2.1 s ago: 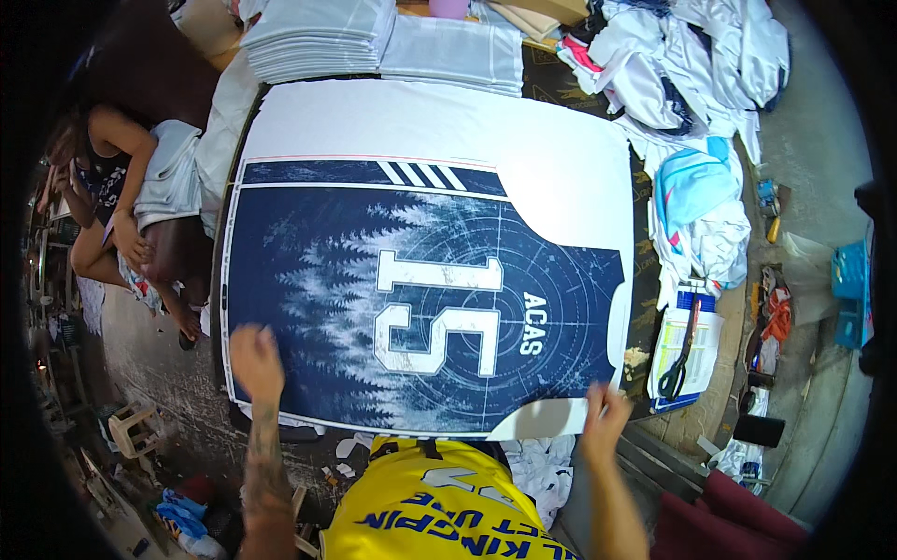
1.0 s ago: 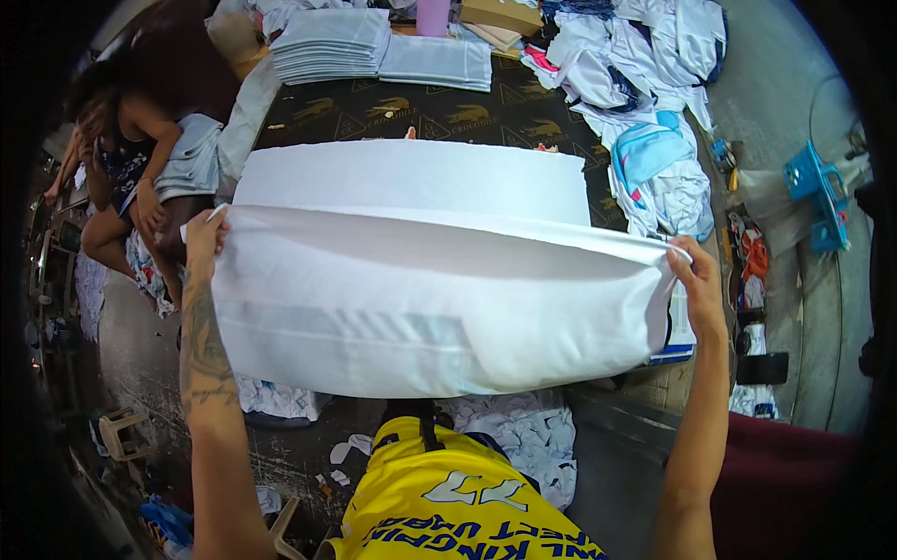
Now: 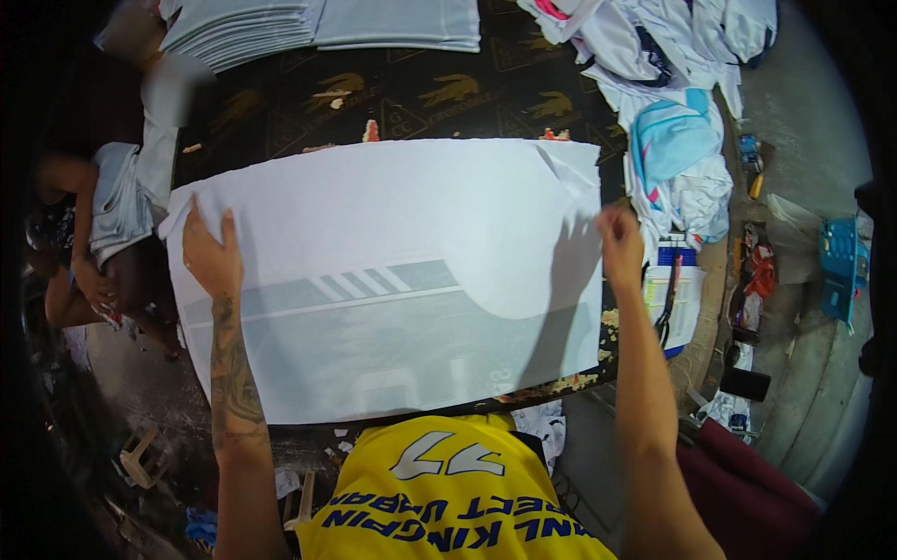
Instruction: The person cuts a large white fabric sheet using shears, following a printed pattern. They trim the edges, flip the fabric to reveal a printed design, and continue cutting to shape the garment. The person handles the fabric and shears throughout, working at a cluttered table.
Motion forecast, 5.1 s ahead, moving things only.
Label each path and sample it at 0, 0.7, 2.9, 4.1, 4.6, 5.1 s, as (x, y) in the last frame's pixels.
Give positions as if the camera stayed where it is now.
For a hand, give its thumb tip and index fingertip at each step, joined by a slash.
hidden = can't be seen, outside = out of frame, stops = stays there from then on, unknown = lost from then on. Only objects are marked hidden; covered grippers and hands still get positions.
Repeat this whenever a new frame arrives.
white fabric sheet with navy 'ACAS 15' jersey print: (399, 283) (405, 265) (371, 237) (371, 237) hidden hidden
white fabric sheet with navy 'PHANTOM' jersey print: hidden hidden (646, 543) (427, 450) (400, 299) (370, 290)
left hand: (222, 212)/(189, 198) (531, 243)/(525, 193) outside/(673, 526) (147, 446)/(136, 434) (175, 199)/(168, 185) (205, 283)/(195, 285)
right hand: (596, 223)/(604, 220) (598, 346)/(598, 352) unknown

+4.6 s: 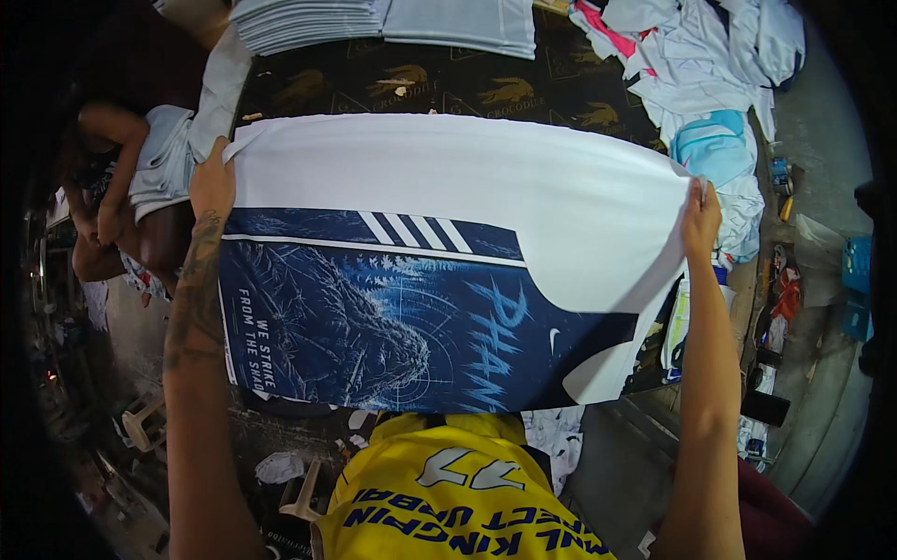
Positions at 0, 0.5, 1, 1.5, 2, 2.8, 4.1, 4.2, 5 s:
white fabric sheet with navy 'PHANTOM' jersey print: (448, 287) (419, 277) (431, 274) (437, 301) (464, 292) (456, 263) (474, 253) (450, 252) (410, 257)
left hand: (229, 163)/(223, 148) (250, 247)/(238, 249) (330, 371)/(351, 364) (285, 420)/(282, 414) (234, 197)/(234, 200) (291, 110)/(278, 109) (414, 323)/(393, 288) (316, 350)/(281, 329) (218, 297)/(212, 298)
right hand: (697, 181)/(696, 187) (619, 292)/(626, 274) (545, 392)/(557, 380) (565, 449)/(574, 436) (699, 322)/(697, 321) (648, 185)/(655, 195) (611, 360)/(614, 364) (612, 363)/(615, 370) (648, 365)/(657, 365)

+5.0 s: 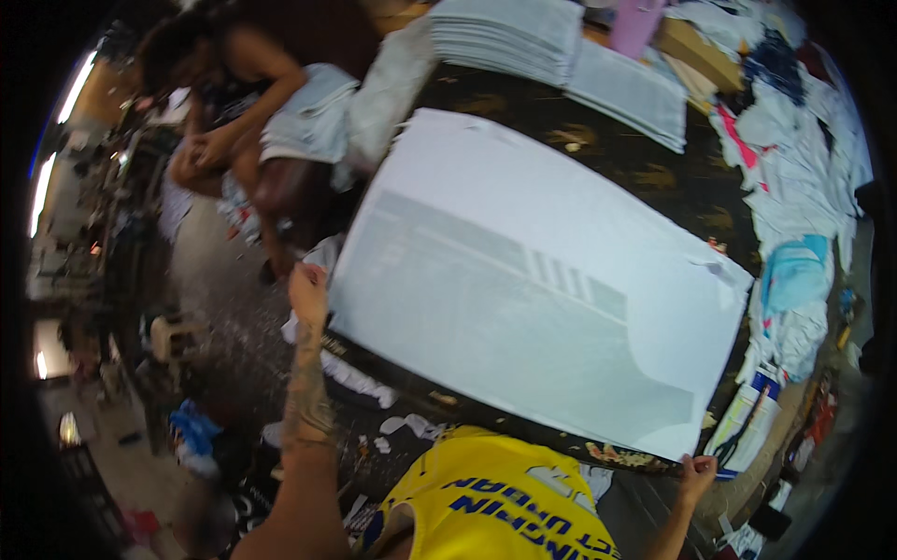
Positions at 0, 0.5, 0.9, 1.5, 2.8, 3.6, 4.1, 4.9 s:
white fabric sheet with navy 'PHANTOM' jersey print: (526, 294) (540, 292) (547, 301) (581, 314) (593, 315) (542, 299) (530, 298) (529, 294)
left hand: (329, 261)/(321, 258) (328, 290)/(318, 287) (308, 291)/(302, 285) (560, 366)/(565, 348) (519, 412)/(531, 404) (420, 244)/(408, 214) (354, 269)/(345, 268) (343, 318)/(333, 312)
right hand: (687, 456)/(694, 458) (690, 448)/(692, 452) (706, 452)/(707, 459) (673, 453)/(680, 446) (673, 446)/(671, 456) (661, 354)/(668, 327) (604, 430)/(605, 440) (614, 430)/(607, 441)

